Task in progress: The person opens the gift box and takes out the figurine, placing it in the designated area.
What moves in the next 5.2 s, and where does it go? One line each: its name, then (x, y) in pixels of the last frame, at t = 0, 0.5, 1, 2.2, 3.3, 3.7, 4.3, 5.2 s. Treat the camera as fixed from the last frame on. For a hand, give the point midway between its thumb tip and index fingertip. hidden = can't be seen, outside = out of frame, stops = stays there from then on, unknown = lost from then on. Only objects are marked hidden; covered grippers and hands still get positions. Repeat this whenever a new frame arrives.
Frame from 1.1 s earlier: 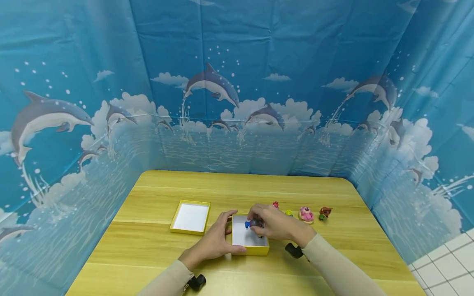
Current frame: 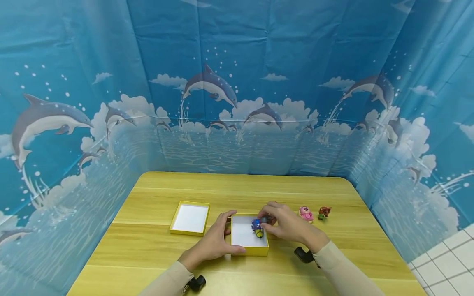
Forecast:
gray and blue cat figurine: (263, 220) (270, 220) (277, 219) (299, 218) (313, 220) (315, 225) (313, 229) (309, 230)
right hand: (267, 223) (273, 222) (280, 221) (301, 220) (315, 222) (318, 226) (318, 231) (314, 232)

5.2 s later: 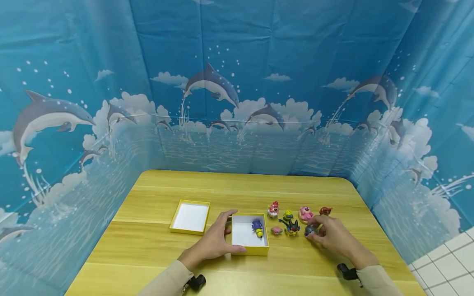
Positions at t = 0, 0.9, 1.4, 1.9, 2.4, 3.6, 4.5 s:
right hand: (314, 232) (316, 232) (316, 232) (317, 226) (310, 220) (269, 222) (260, 233)

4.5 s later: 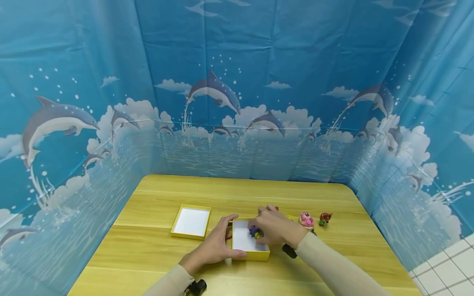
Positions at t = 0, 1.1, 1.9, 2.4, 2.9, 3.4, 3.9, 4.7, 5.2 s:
purple and yellow figurine: (256, 233) (244, 234) (241, 234) (242, 234) (243, 233) (244, 230) (252, 228) (272, 222) (282, 220)
right hand: (260, 237) (250, 238) (247, 236) (248, 235) (250, 234) (251, 232) (258, 232) (275, 226) (286, 224)

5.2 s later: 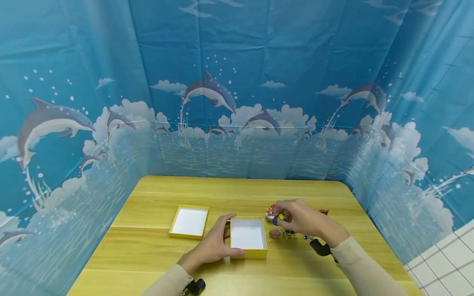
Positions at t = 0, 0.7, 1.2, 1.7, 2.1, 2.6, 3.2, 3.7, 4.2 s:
purple and yellow figurine: (278, 218) (295, 218) (305, 221) (314, 220) (320, 222) (324, 228) (326, 231) stops
right hand: (283, 221) (300, 222) (309, 224) (318, 225) (324, 225) (330, 230) (331, 234) stops

